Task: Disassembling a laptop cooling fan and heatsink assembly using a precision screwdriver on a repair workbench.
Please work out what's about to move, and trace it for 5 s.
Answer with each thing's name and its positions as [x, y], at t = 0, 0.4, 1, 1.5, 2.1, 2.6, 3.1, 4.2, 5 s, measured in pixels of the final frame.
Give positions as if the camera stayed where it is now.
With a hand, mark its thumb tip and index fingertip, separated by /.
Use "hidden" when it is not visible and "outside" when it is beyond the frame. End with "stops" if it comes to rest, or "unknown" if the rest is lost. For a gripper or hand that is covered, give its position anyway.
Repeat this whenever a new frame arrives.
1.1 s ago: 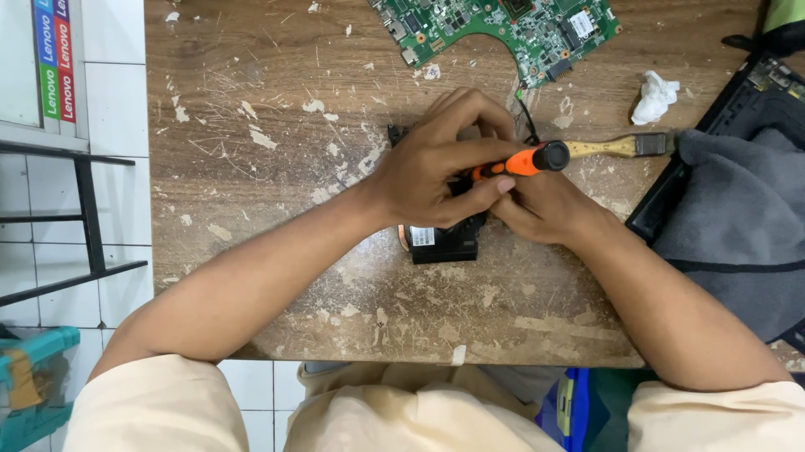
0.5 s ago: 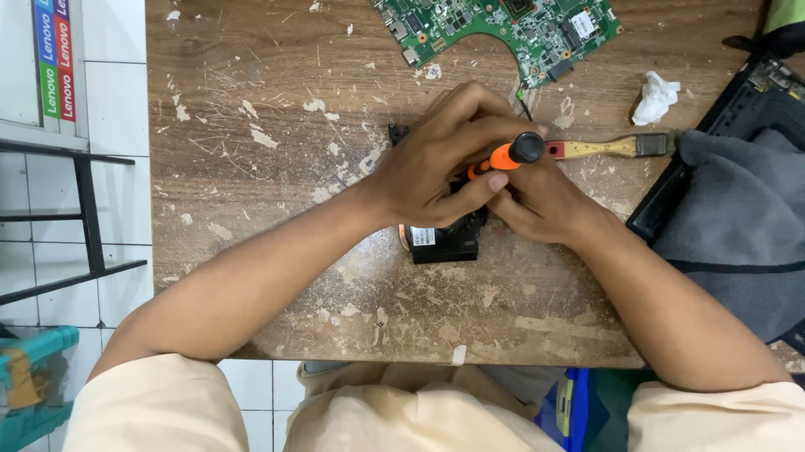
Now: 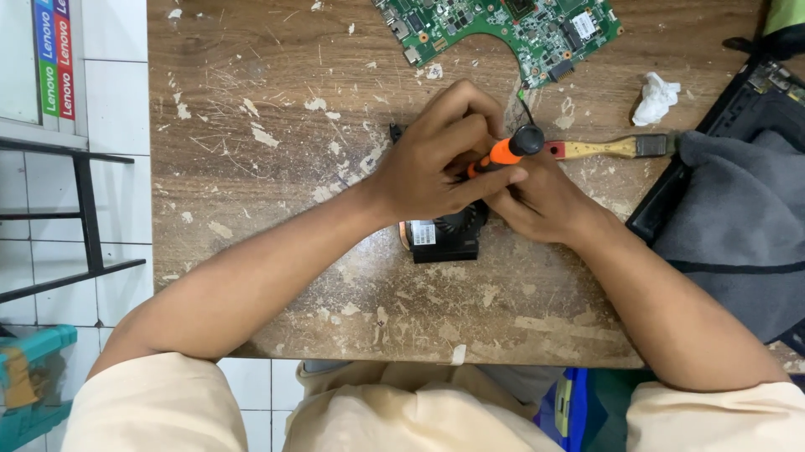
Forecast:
orange and black precision screwdriver: [502, 153] [504, 159] [502, 157] [493, 160] [498, 151] [485, 160] [483, 167] [490, 160] [494, 153]
left hand: [519, 174]/[480, 165] [518, 182]/[481, 167] [528, 192]/[492, 157] [490, 181]/[490, 155] [502, 172]/[490, 148] [494, 170]/[488, 151] [485, 171]/[490, 153] [508, 176]/[502, 147] [495, 169]/[496, 152]
right hand: [483, 176]/[482, 185] [483, 178]/[489, 195] [485, 174]/[486, 178] [475, 178]/[471, 169] [483, 175]/[464, 170] [480, 171]/[461, 165] [475, 173]/[461, 168] [472, 176]/[476, 170] [475, 173]/[463, 164]

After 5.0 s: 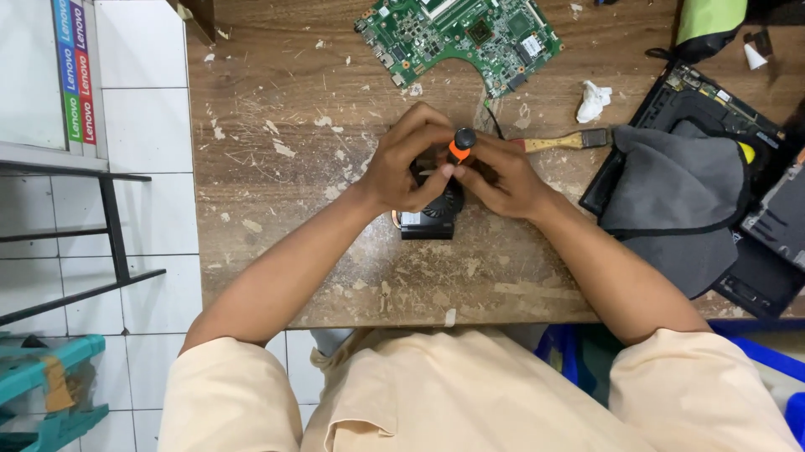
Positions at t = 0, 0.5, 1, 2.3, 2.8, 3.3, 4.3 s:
left hand: [459, 162]/[460, 150] [465, 162]/[460, 143] [467, 156]/[457, 147] [463, 164]/[476, 145] [471, 170]/[462, 151] [470, 169]/[462, 157] [472, 169]/[460, 157]
right hand: [448, 167]/[439, 161] [453, 166]/[443, 162] [452, 159]/[439, 160] [455, 169]/[444, 165] [452, 175]/[452, 163] [449, 172]/[446, 170] [457, 170]/[450, 177]

